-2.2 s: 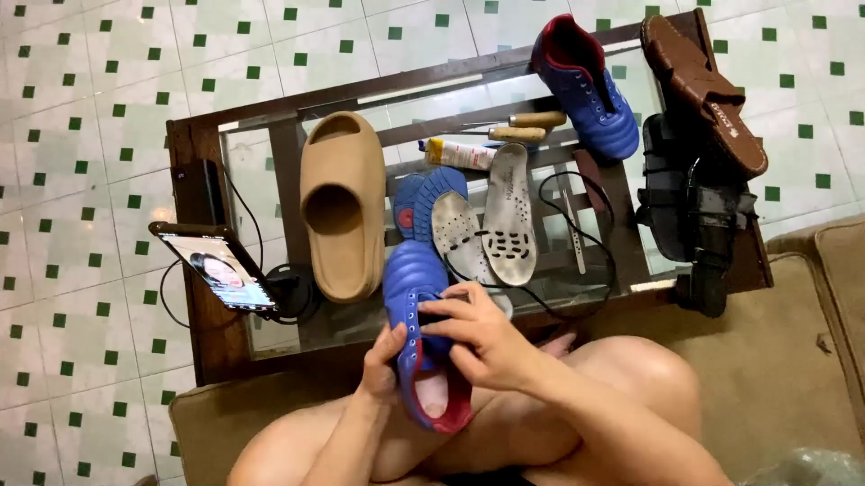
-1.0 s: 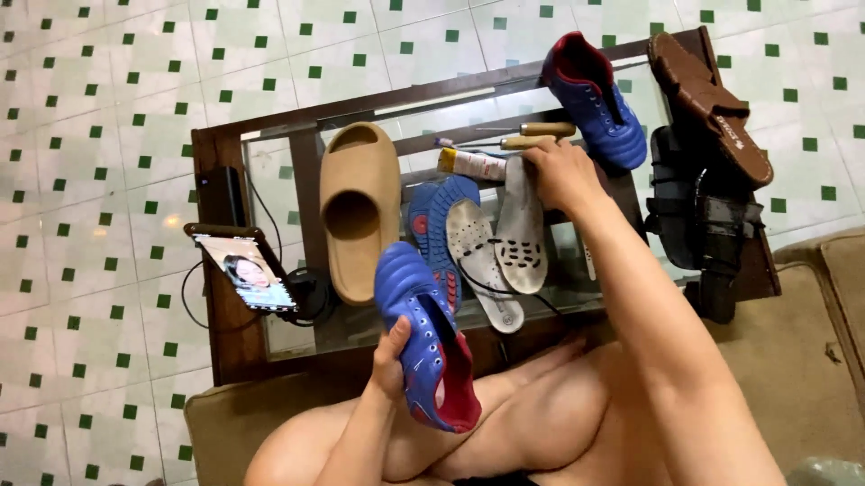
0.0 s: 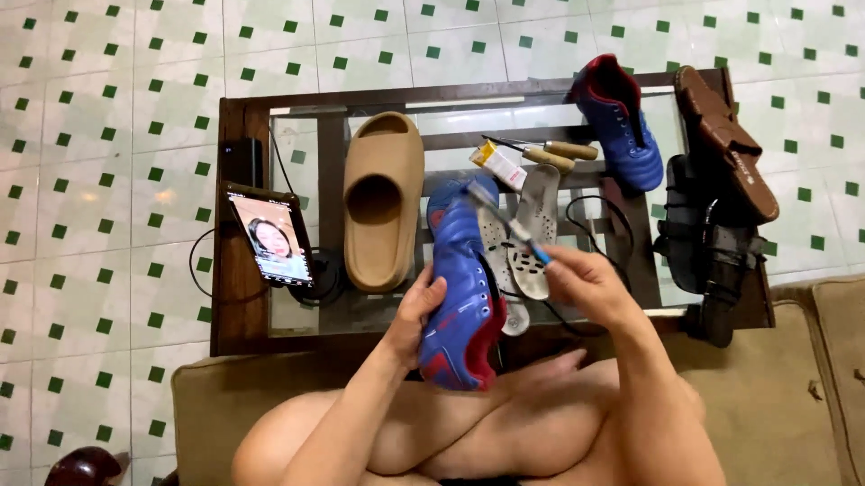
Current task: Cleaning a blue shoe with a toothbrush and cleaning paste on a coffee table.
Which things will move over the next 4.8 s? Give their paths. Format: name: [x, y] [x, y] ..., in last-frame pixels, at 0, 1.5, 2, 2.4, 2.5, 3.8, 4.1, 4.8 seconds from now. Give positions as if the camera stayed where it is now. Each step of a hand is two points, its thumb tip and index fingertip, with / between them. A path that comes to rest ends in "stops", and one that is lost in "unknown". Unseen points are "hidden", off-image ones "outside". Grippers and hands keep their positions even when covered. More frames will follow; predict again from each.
blue shoe with red lining: [461, 297] [456, 300] [444, 311] [453, 298] [450, 306] [432, 349] [425, 345] [425, 345]
blue and white toothbrush: [514, 229] [531, 248] [472, 262] [447, 335] [436, 363] [459, 315] [469, 294] [456, 292]
left hand: [450, 280]/[457, 258] [479, 316]/[475, 289] [447, 335]/[461, 304] [453, 325]/[461, 288] [430, 299]/[448, 253] [364, 294]/[433, 264] [349, 298]/[421, 262] [355, 318]/[423, 275]
right hand: [552, 267]/[532, 256] [549, 259]/[543, 259] [485, 326]/[484, 266] [481, 299]/[451, 289] [476, 308]/[445, 307] [494, 320]/[478, 319] [500, 312]/[497, 316] [486, 312]/[487, 315]

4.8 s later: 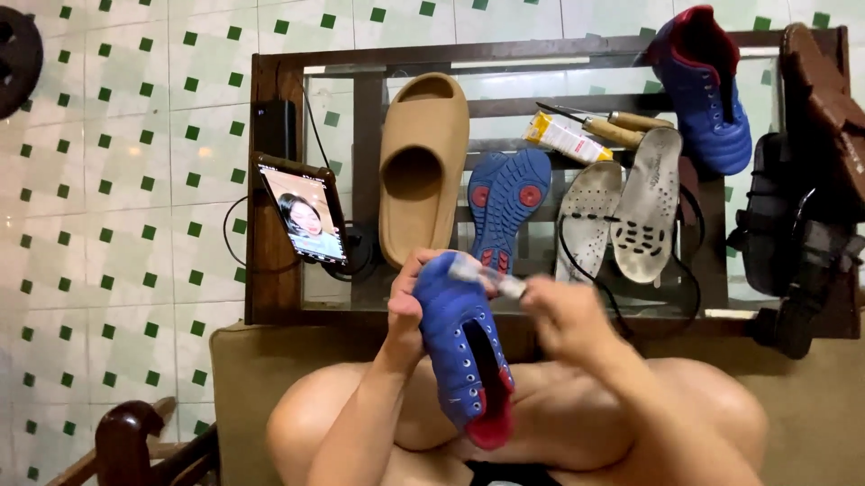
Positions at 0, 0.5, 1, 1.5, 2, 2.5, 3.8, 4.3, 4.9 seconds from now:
blue shoe with red lining: [464, 347] [452, 364] [437, 369] [434, 371] [432, 371] [441, 371] [509, 347] [484, 337] [483, 331]
blue and white toothbrush: [495, 279] [498, 298] [536, 252] [525, 265] [504, 321] [519, 317] [609, 216] [553, 255] [562, 252]
left hand: [388, 316]/[462, 266] [381, 287]/[468, 282] [380, 276]/[462, 289] [407, 276]/[473, 298] [413, 271]/[477, 304] [427, 262]/[477, 288] [492, 380]/[530, 293] [503, 346]/[507, 282] [503, 353]/[496, 261]
right hand: [526, 304]/[527, 307] [532, 302]/[523, 297] [567, 250]/[552, 260] [556, 255]/[543, 260] [546, 284]/[524, 287] [558, 292]/[536, 287] [548, 253]/[545, 264] [584, 251]/[582, 255] [602, 244]/[582, 246]

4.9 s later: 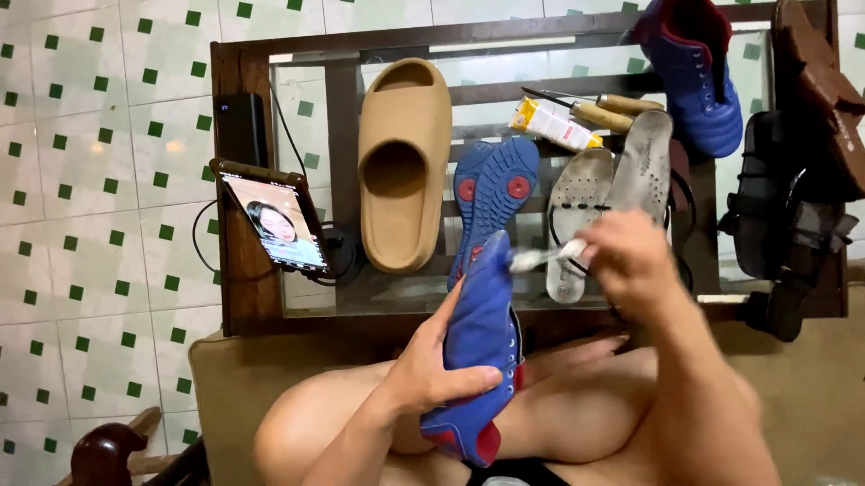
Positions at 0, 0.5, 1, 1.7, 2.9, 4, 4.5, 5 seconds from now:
blue shoe with red lining: [476, 348] [484, 334] [474, 340] [469, 343] [445, 344] [453, 332] [454, 330] [468, 336]
blue and white toothbrush: [554, 254] [523, 301] [540, 309] [529, 258] [549, 244] [506, 355] [549, 249] [507, 352]
left hand: [499, 374]/[486, 270] [501, 367]/[476, 260] [492, 365]/[485, 276] [447, 362]/[515, 324] [414, 330]/[487, 363] [421, 310]/[492, 337] [438, 323]/[491, 328] [450, 309]/[476, 295]
right hand: [596, 244]/[575, 247] [560, 294]/[562, 282] [584, 277]/[569, 291] [559, 253]/[554, 273] [576, 241]/[570, 239] [544, 351]/[546, 325] [587, 261]/[579, 265] [555, 340]/[545, 337]

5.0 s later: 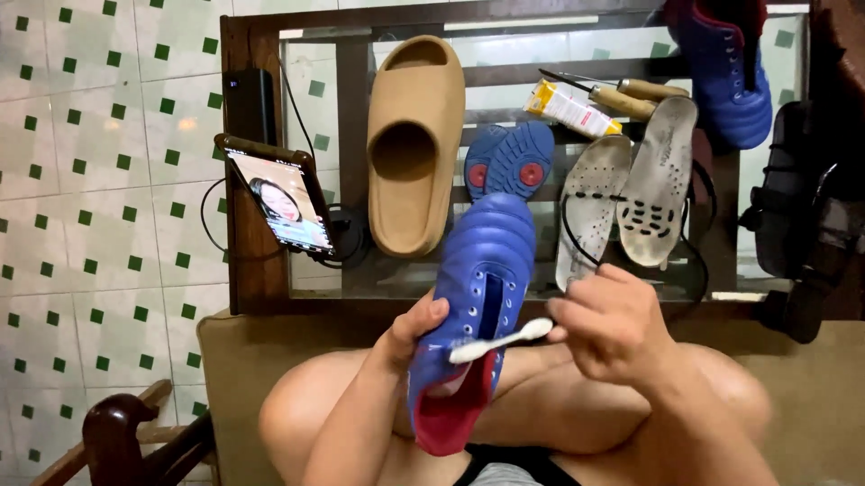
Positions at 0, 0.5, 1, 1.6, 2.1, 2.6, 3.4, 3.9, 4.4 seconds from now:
blue shoe with red lining: [472, 321] [479, 320] [496, 335] [491, 339] [486, 318] [478, 333] [454, 345] [458, 340] [462, 341]
blue and white toothbrush: [511, 339] [565, 238] [564, 243] [561, 202] [520, 274] [534, 247] [558, 251] [529, 335] [535, 321]
left hand: [454, 294]/[482, 280] [461, 301]/[494, 303] [483, 333]/[509, 320] [476, 350]/[512, 320] [463, 329]/[508, 290] [436, 291]/[524, 305] [421, 280]/[514, 337] [436, 286]/[506, 312] [431, 276]/[521, 346]
right hand: [560, 329]/[551, 326] [609, 245]/[609, 250] [610, 251]/[595, 249] [593, 229]/[598, 252] [560, 282]/[555, 281] [573, 258]/[574, 258] [588, 256]/[587, 248] [562, 314]/[561, 309] [576, 301]/[570, 299]

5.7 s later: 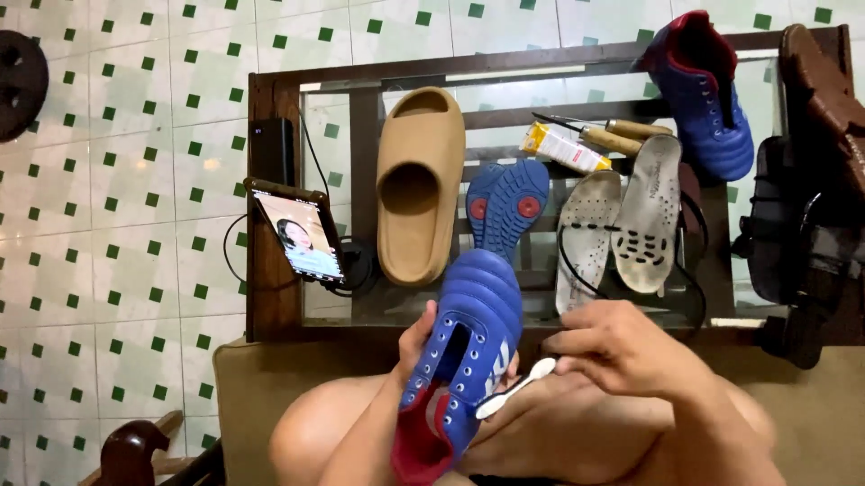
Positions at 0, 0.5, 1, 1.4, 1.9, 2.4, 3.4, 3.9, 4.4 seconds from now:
blue shoe with red lining: [459, 364] [462, 365] [470, 343] [473, 343] [481, 341] [482, 345] [478, 345] [480, 346] [487, 333]
blue and white toothbrush: [522, 383] [571, 243] [553, 273] [551, 267] [556, 270] [572, 235] [550, 231] stops
small brown sandpaper piece: [689, 196] [689, 196] [689, 196] [689, 196] [689, 196] [689, 196] [689, 196] [690, 179] [731, 209]
left hand: [425, 301]/[514, 340] [426, 310]/[512, 360] [434, 329]/[498, 297] [442, 326]/[490, 282] [455, 327]/[499, 282] [455, 338]/[489, 289] [459, 330]/[491, 298] [447, 321]/[480, 301] [476, 314]/[493, 283]
right hand: [554, 366]/[549, 352] [608, 258]/[604, 253] [583, 284]/[581, 274] [580, 268]/[577, 263] [589, 268]/[589, 264] [600, 246]/[595, 244] [587, 220]/[591, 220] [686, 183]/[693, 182] [709, 203]/[721, 201]

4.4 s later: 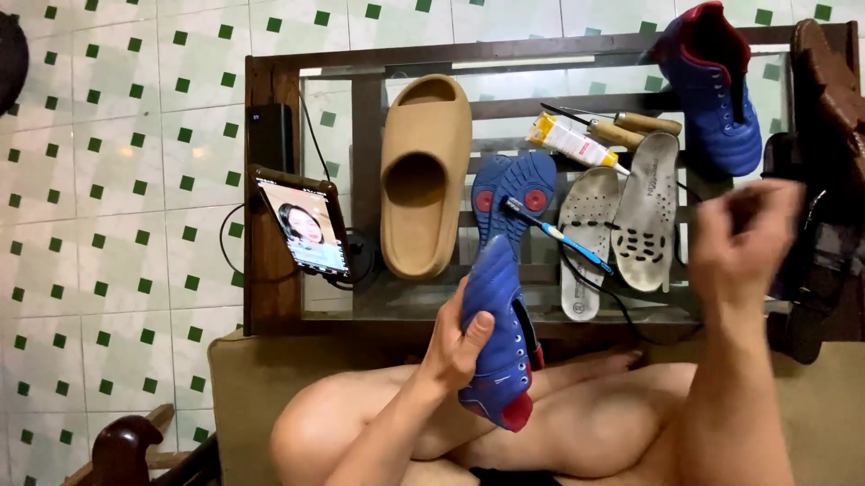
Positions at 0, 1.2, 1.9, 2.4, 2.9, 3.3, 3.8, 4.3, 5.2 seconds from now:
blue shoe with red lining: [496, 332] [496, 351] [490, 357] [495, 358] [497, 359] [501, 351] [504, 348] [488, 359] [496, 365]
small brown sandpaper piece: [743, 209] [585, 278] [512, 296] [496, 298] [503, 300] [512, 279] [513, 302] [528, 287] [513, 269]
left hand: [487, 313]/[501, 280] [500, 334]/[507, 280] [488, 335]/[500, 268] [491, 335]/[493, 269] [489, 342]/[492, 272] [498, 354]/[502, 280] [504, 359]/[504, 282] [469, 327]/[506, 277] [480, 328]/[512, 304]
right hand: [720, 203]/[733, 201] [599, 263]/[547, 267] [520, 316]/[502, 299] [514, 316]/[504, 300] [522, 323]/[511, 303] [537, 304]/[515, 279] [539, 333]/[516, 309] [543, 297]/[545, 290] [525, 269]/[520, 269]

